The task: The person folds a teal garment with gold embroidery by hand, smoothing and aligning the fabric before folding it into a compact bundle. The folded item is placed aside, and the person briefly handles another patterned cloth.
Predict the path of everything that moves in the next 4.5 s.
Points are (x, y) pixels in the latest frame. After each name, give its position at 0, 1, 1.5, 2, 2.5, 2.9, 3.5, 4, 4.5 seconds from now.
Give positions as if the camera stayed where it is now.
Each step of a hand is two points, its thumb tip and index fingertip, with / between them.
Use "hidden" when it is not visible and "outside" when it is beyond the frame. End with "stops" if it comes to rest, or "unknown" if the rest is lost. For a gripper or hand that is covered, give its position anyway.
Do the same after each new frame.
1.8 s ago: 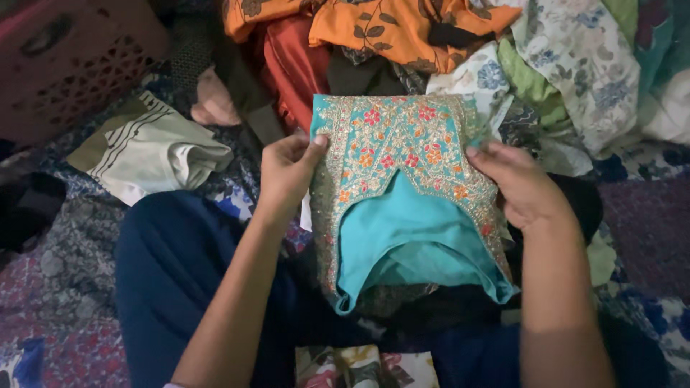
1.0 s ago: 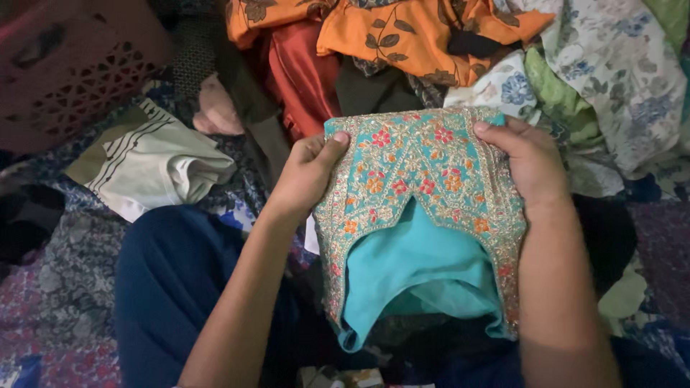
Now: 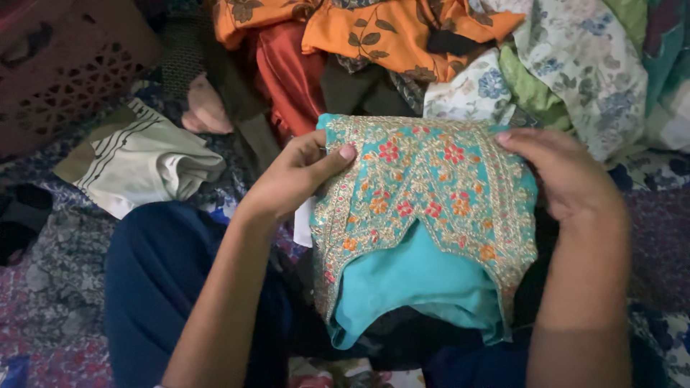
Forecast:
teal garment with gold embroidery: (423, 221) (408, 227) (407, 226) (415, 222) (423, 218) (417, 210) stops
left hand: (349, 150)/(359, 153) (442, 235)/(424, 179) (448, 240)/(433, 186) (453, 241)/(447, 188) (363, 157)/(333, 122) (357, 157)/(365, 146) (351, 163)/(353, 137) (341, 148)/(303, 104) (427, 216)/(424, 160)
right hand: (502, 135)/(489, 139) (473, 143)/(479, 151) (487, 145)/(482, 122) (498, 144)/(510, 110) (559, 141)/(557, 135) (487, 145)/(463, 145) (475, 154)/(492, 114) (494, 145)/(518, 115) (458, 181)/(468, 145)

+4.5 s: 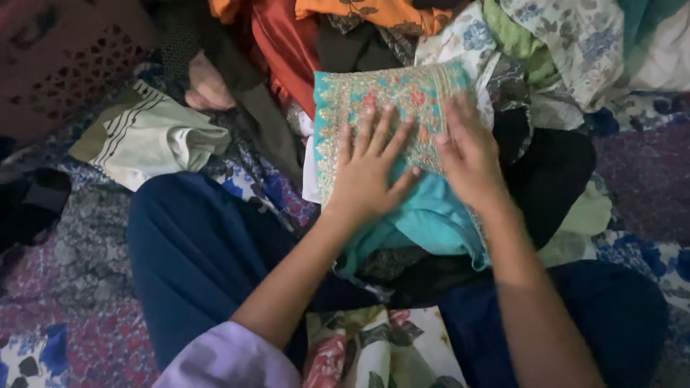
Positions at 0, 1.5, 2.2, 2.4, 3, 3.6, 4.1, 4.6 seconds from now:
teal garment with gold embroidery: (401, 167) (401, 171) (400, 167) (393, 159) (431, 175) (471, 163) (677, 188) outside
left hand: (416, 172)/(408, 120) (354, 134)/(309, 111) (329, 115)/(321, 121) (333, 110)/(315, 106) (366, 141)/(377, 133) (384, 137)/(389, 127) (646, 160)/(629, 133) (617, 168)/(596, 144)
right hand: (440, 136)/(447, 102) (469, 168)/(477, 144) (459, 146)/(484, 153) (452, 133)/(475, 136) (520, 136)/(480, 129) (567, 198)/(565, 118) outside outside

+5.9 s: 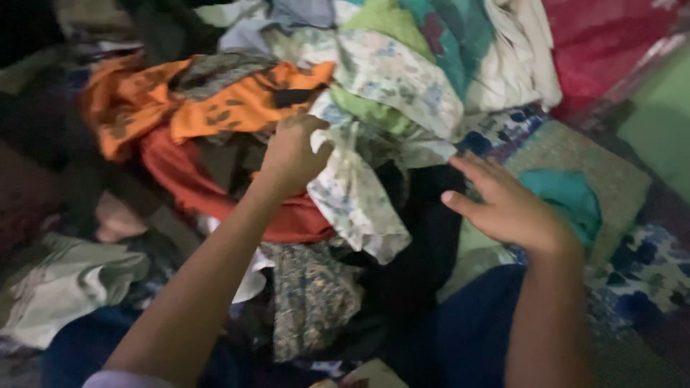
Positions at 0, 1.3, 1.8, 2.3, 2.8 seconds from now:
white cloth with blue floral print: (350, 183) (357, 192) (343, 194) (379, 220) (442, 167)
left hand: (330, 146)/(325, 130) (299, 234)/(296, 217) (329, 226)/(334, 231) (368, 295)/(377, 296) (350, 108)/(344, 40)
right hand: (445, 198)/(451, 157) (370, 217)/(372, 224) (357, 220)/(348, 221) (399, 193)/(392, 190) outside/(444, 34)

